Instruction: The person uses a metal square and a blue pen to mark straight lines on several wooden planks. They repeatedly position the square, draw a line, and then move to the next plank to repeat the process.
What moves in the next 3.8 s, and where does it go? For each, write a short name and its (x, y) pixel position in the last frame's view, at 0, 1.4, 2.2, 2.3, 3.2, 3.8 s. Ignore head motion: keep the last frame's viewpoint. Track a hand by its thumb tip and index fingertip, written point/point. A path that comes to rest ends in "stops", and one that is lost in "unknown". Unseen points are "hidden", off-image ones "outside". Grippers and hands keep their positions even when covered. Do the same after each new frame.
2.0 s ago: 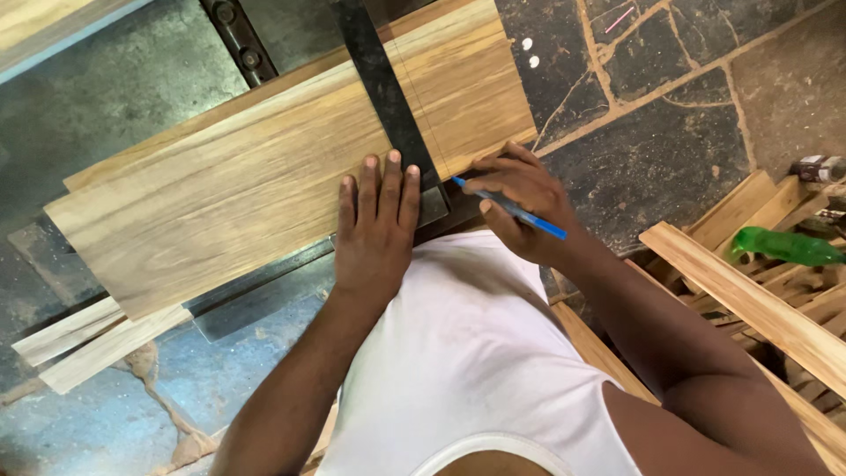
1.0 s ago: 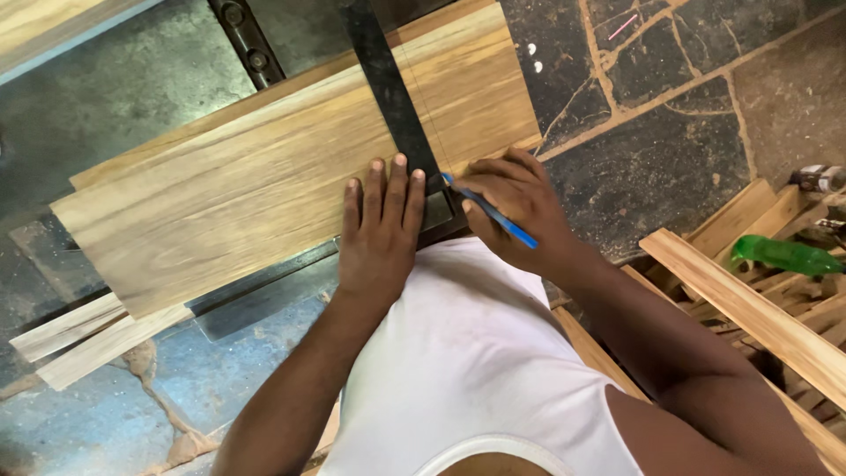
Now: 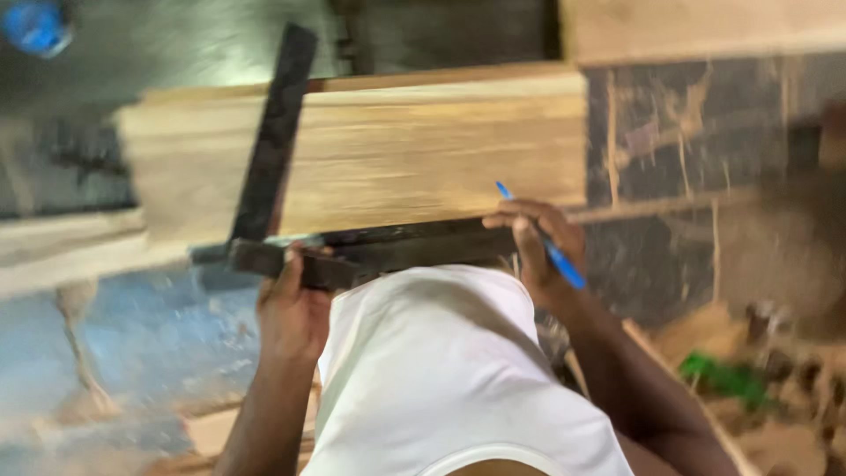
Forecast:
black metal try square: (267, 172) (308, 201) (300, 210) (299, 209) (318, 233) (320, 238)
blue pen: (542, 238) (393, 284) (419, 276) (422, 274) (280, 216) (263, 222)
left hand: (303, 251)/(303, 240) (380, 285)/(379, 297) (361, 270)/(345, 229) (360, 268)/(344, 228) (367, 267)/(364, 243) (367, 264)/(363, 239)
right hand: (519, 220)/(507, 207) (374, 291)/(371, 278) (399, 291)/(404, 278) (403, 288)/(410, 280) (280, 247)/(294, 242) (262, 248)/(278, 240)

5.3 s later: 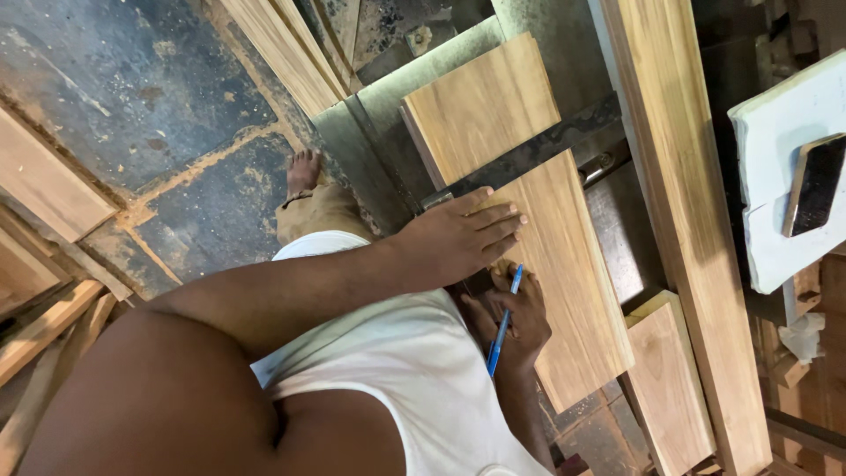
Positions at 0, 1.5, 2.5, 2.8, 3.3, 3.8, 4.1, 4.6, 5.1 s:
black metal try square: (506, 165) (504, 165) (501, 162) (455, 187) (451, 183) (495, 157) (456, 176) (518, 310) (587, 373)
blue pen: (505, 320) (502, 323) (570, 208) (486, 145) (490, 146) (599, 77) (478, 141) (542, 345) (567, 424)
wide golden wooden plank: (524, 222) (524, 222) (524, 222) (524, 222) (524, 222) (524, 222) (524, 222) (524, 222) (558, 224)
left hand: (481, 257)/(513, 232) (481, 259)/(513, 233) (477, 254)/(510, 233) (476, 252)/(494, 238) (468, 249)/(480, 236) (462, 251)/(495, 228) (462, 249)/(491, 231) (503, 335)/(555, 317) (446, 114)/(437, 61)
right hand: (467, 297)/(491, 293) (468, 297)/(489, 296) (529, 202)/(527, 194) (455, 165)/(457, 164) (460, 159)/(464, 161) (560, 87)/(567, 95) (474, 147)/(486, 141) (505, 332)/(541, 312) (563, 384)/(573, 397)

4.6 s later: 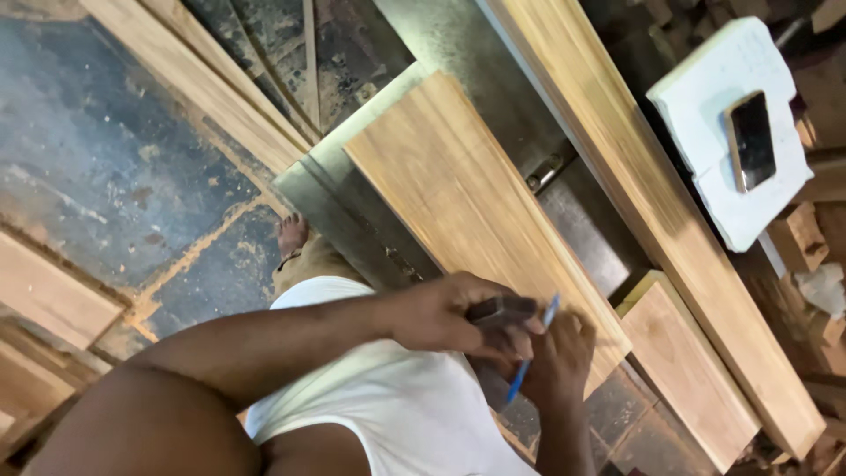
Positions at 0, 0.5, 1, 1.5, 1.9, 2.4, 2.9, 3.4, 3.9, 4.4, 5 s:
black metal try square: (500, 317) (596, 371) (596, 372) (546, 409) (509, 436) (501, 394) (485, 406) (498, 443) (526, 425) (559, 437) (601, 316)
blue pen: (533, 348) (587, 426) (581, 425) (539, 427) (509, 428) (475, 429) (457, 439) (473, 474) (504, 463) outside (592, 383)
wide golden wooden plank: (482, 235) (513, 226) (498, 236) (585, 222) (565, 252) (445, 220) (498, 264) (563, 244) (457, 188) (459, 148) (459, 148)
left hand: (484, 343)/(531, 316) (394, 150)/(376, 107) (374, 185)/(434, 163) (466, 97)/(500, 87) (448, 138)/(489, 124) (374, 209)/(405, 181) (492, 275)/(479, 256) (591, 267)/(566, 250) (449, 206)/(418, 184) (546, 310)/(578, 284) (542, 346)/(576, 347)
right hand: (495, 342)/(526, 315) (574, 386)/(587, 398) (568, 382)/(581, 389) (546, 384)/(546, 389) (530, 383)/(524, 386) (479, 406)/(466, 407) (464, 413)/(450, 414) (479, 454)/(467, 458) (501, 443)/(495, 447) (557, 463)/(571, 456) (609, 360)/(607, 348)

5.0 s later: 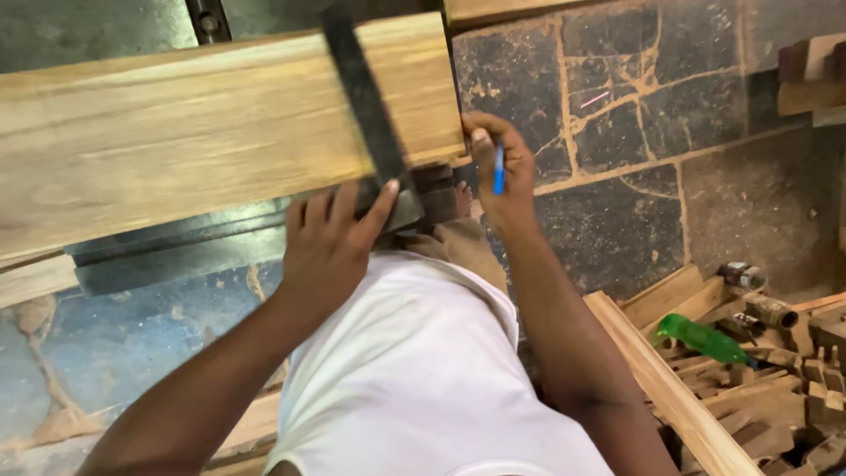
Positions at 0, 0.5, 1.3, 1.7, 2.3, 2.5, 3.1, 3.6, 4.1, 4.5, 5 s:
black metal try square: (374, 126) (412, 94) (410, 91) (411, 91) (406, 87) (405, 85) (396, 87) (165, 204) (187, 190) (167, 204) (166, 202)
blue pen: (498, 167) (474, 166) (474, 166) (477, 165) (449, 41) (454, 45) outside (432, 78) (257, 256) (264, 256) (267, 260)
left hand: (360, 227)/(389, 185) (394, 181)/(413, 137) (395, 182)/(414, 139) (398, 181)/(414, 139) (397, 186)/(409, 139) (395, 189)/(408, 138) (382, 197)/(397, 149) (234, 270)/(220, 260) (239, 242)/(258, 238) (228, 247)/(239, 238) (225, 248)/(237, 237)
right hand: (479, 128)/(473, 114) (454, 147)/(450, 136) (451, 148)/(447, 138) (462, 144)/(454, 132) (433, 30)/(420, 9) (437, 43)/(426, 40) (419, 9)/(426, 21) (399, 69)/(392, 64) (268, 283)/(228, 262) (273, 280)/(242, 261) (272, 277)/(248, 263)

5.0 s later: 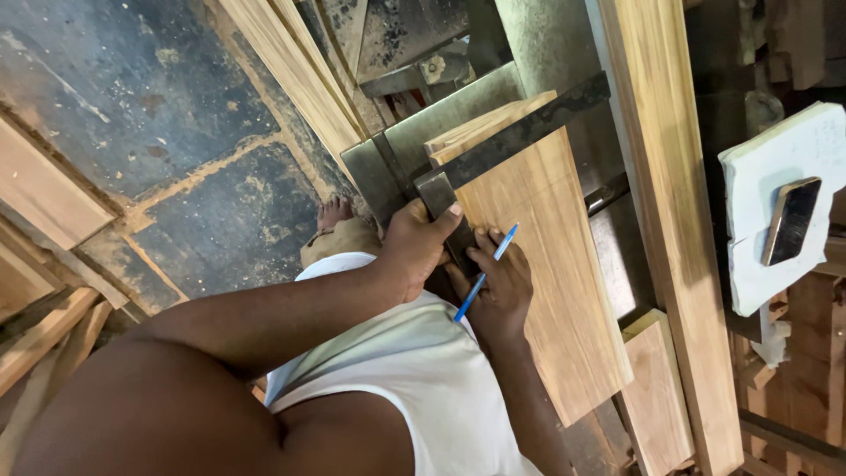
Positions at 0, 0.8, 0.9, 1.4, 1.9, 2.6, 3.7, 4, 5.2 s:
black metal try square: (500, 147) (498, 146) (497, 146) (497, 146) (467, 165) (489, 147) (508, 131) (506, 162) (541, 425)
blue pen: (485, 274) (486, 272) (485, 272) (514, 202) (508, 117) (605, 64) (416, 172) (522, 264) outside
wide golden wooden plank: (535, 258) (535, 258) (535, 258) (535, 258) (535, 258) (535, 258) (535, 258) (535, 258) (660, 362)
left hand: (458, 205)/(465, 208) (457, 206)/(462, 213) (455, 206)/(461, 213) (456, 205)/(453, 203) (456, 204)/(454, 200) (452, 202)/(454, 198) (441, 197)/(445, 198) (451, 221)/(452, 204) (588, 330)/(568, 294)
right hand: (451, 266)/(473, 253) (454, 266)/(474, 253) (454, 265)/(473, 253) (483, 190)/(486, 182) (467, 132)/(467, 137) (564, 76)/(570, 83) (442, 159)/(448, 145) (495, 239)/(505, 216) (519, 461)/(528, 468)

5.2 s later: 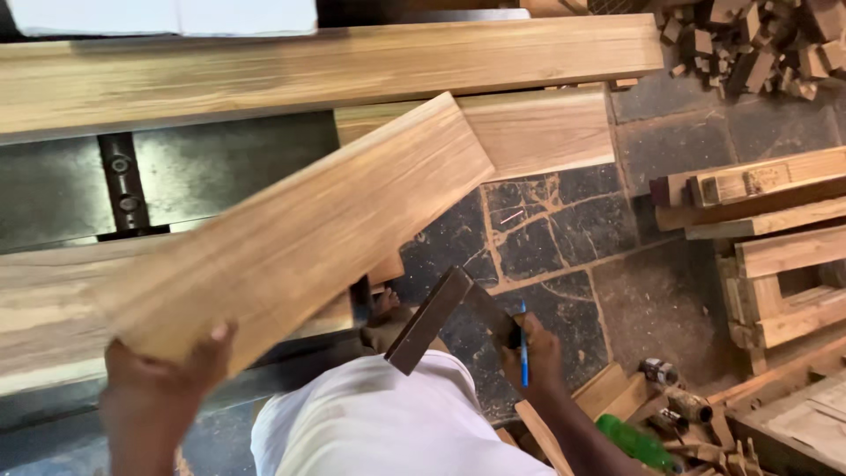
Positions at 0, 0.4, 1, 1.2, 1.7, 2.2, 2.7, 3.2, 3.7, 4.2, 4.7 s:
black metal try square: (473, 296) (512, 304) (502, 281) (449, 283) (123, 328) (227, 284) (264, 259) (262, 257) (260, 256) (255, 252) (254, 250)
blue pen: (524, 345) (559, 351) (559, 322) (519, 277) (344, 266) (358, 269) (355, 261) (352, 260) (362, 266) (294, 216) (299, 213)
wide golden wooden plank: (297, 241) (454, 135) (513, 124) (513, 124) hidden hidden hidden hidden hidden hidden hidden
wide wooden plank with darker grain: (86, 307) (86, 307) (86, 307) (86, 307) (102, 308) (132, 281) (140, 272) (134, 272) (124, 269) stops
left hand: (223, 331)/(197, 330) (364, 175)/(320, 190) (431, 289)/(407, 246) (438, 348)/(431, 326) (155, 407)/(143, 387) (209, 361)/(233, 327) (248, 313)/(263, 277) (247, 311)/(263, 276) (247, 313)/(261, 278) (243, 321)/(255, 284) (242, 323)/(253, 285)
right hand: (499, 339)/(510, 332) (538, 344)/(551, 337) (544, 312)/(547, 310) (491, 276)/(493, 262) (315, 247)/(322, 225) (344, 251)/(358, 226) (342, 245)/(356, 223) (337, 247)/(351, 223) (347, 247)/(355, 225) (283, 211)/(270, 197) (282, 209)/(269, 203)

